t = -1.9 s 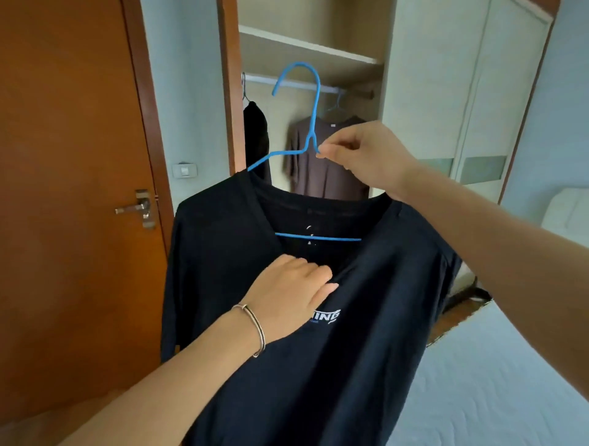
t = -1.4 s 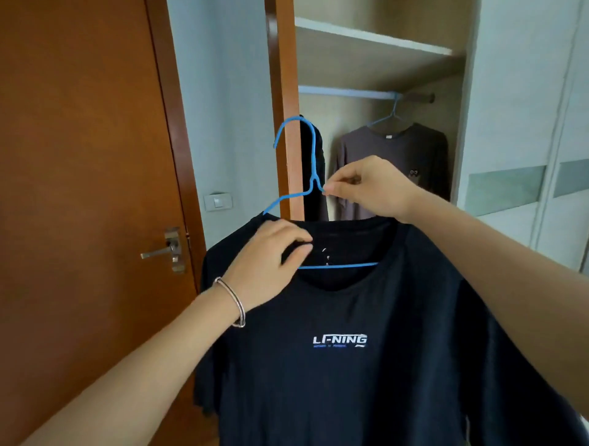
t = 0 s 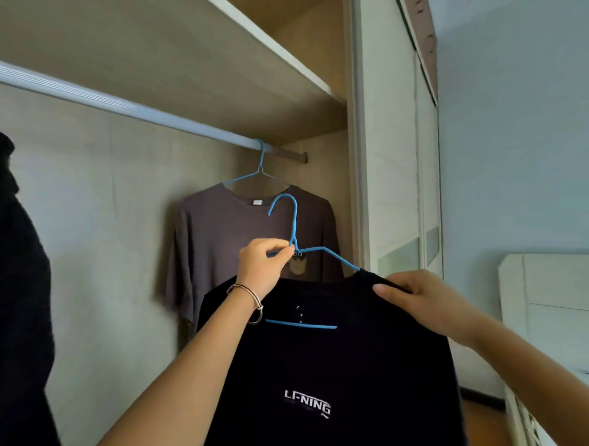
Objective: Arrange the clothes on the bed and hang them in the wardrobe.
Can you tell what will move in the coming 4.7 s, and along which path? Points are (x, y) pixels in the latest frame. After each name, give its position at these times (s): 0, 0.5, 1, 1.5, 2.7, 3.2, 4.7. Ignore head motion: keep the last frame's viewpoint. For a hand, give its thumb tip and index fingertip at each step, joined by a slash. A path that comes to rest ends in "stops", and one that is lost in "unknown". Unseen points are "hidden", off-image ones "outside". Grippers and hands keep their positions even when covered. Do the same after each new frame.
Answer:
black Li-Ning T-shirt on blue hanger: (331, 377) (275, 259) (255, 233) (278, 274) (234, 444) hidden hidden
left hand: (292, 245)/(296, 249) (273, 173)/(256, 166) (261, 170)/(261, 176) (289, 242)/(267, 217) unknown
right hand: (371, 283)/(384, 310) (289, 184)/(292, 199) (264, 180)/(270, 191) (272, 198)/(273, 184) outside unknown

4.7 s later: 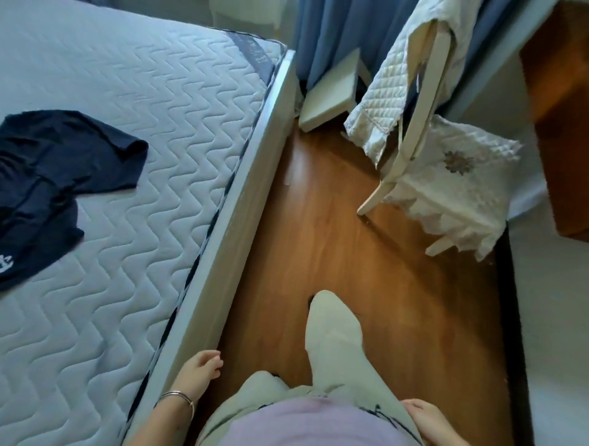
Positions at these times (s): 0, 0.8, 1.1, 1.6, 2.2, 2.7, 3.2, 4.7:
navy shorts on purple hanger: (51, 179) (51, 179) (51, 179) (51, 179) (48, 189) (53, 199) (46, 190) outside
left hand: (218, 359)/(222, 356) (189, 333)/(195, 334) (112, 268)/(120, 268) (36, 182)/(29, 185) (51, 185)/(39, 189) (52, 186)/(34, 188) (50, 185)/(37, 189) outside
right hand: (399, 401)/(394, 408) (262, 192)/(258, 197) (239, 185)/(236, 187) (70, 140)/(77, 147) outside outside outside outside

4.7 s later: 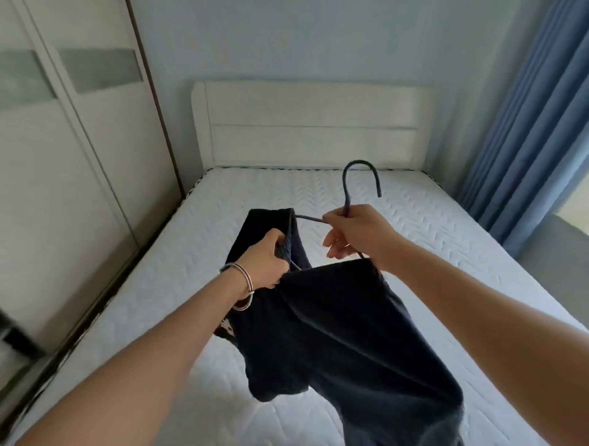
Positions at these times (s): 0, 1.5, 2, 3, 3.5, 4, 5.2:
navy shorts on purple hanger: (336, 322) hidden hidden outside outside outside outside

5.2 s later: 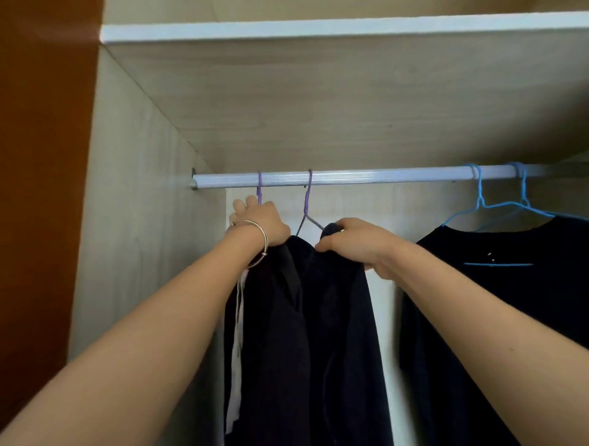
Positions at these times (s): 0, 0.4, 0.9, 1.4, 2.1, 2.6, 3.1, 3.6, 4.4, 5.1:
black Li-Ning T-shirt on blue hanger: (506, 303) (506, 303) (506, 303) (506, 303) (506, 303) (506, 303) outside (490, 333) (330, 331) (326, 325)
navy shorts on purple hanger: (341, 340) (315, 341) (255, 336) (259, 383) (301, 427) (312, 313) (312, 313) (312, 313) (312, 313) (297, 333)
black drawstring trousers on purple hanger: (267, 340) (243, 340) (203, 341) (199, 384) (215, 435) (183, 264) stops
grey-brown T-shirt on blue hanger: outside outside outside outside outside outside outside (556, 327) (380, 327) (365, 329)
left hand: (282, 227)/(268, 216) (240, 235)/(245, 244) (218, 233)/(222, 241) (208, 258)/(206, 269) (213, 277)/(204, 272) (402, 242)/(411, 244) (570, 219)/(565, 227) (431, 211)/(444, 214) (316, 214)/(326, 217) (288, 215)/(281, 218)
right hand: (315, 246)/(317, 245) (303, 254)/(293, 251) (246, 248)/(246, 253) (264, 269)/(264, 278) (266, 289)/(274, 279) (453, 257)/(460, 279) outside (518, 229)/(522, 237) (369, 234)/(375, 241) (338, 235)/(347, 237)

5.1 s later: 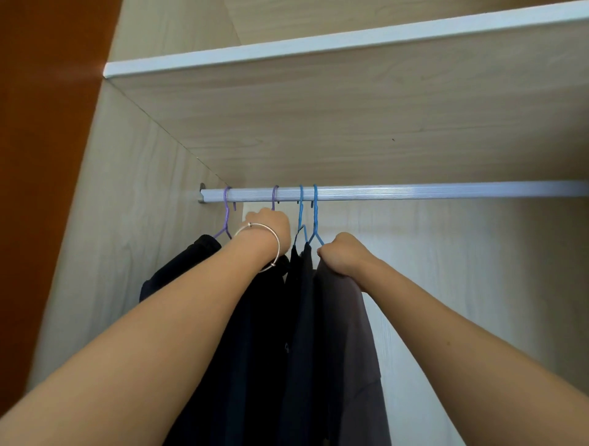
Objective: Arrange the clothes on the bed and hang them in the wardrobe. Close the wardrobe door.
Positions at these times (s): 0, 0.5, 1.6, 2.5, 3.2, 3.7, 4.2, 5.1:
black Li-Ning T-shirt on blue hanger: (299, 349) (299, 349) (264, 348) outside stops
navy shorts on purple hanger: (248, 354) (233, 351) outside stops
black drawstring trousers on purple hanger: (179, 269) (179, 269) (179, 269) (179, 269) (179, 269) outside outside hidden
grey-brown T-shirt on blue hanger: (350, 359) (342, 357) (312, 351) (320, 427) outside outside stops
left hand: (276, 231)/(272, 233) (234, 245)/(232, 247) (261, 236)/(261, 240) (271, 309)/(261, 265) outside outside outside unknown
right hand: (324, 253)/(329, 256) (323, 256)/(325, 255) (305, 253)/(306, 255) (304, 301)/(310, 280) outside unknown

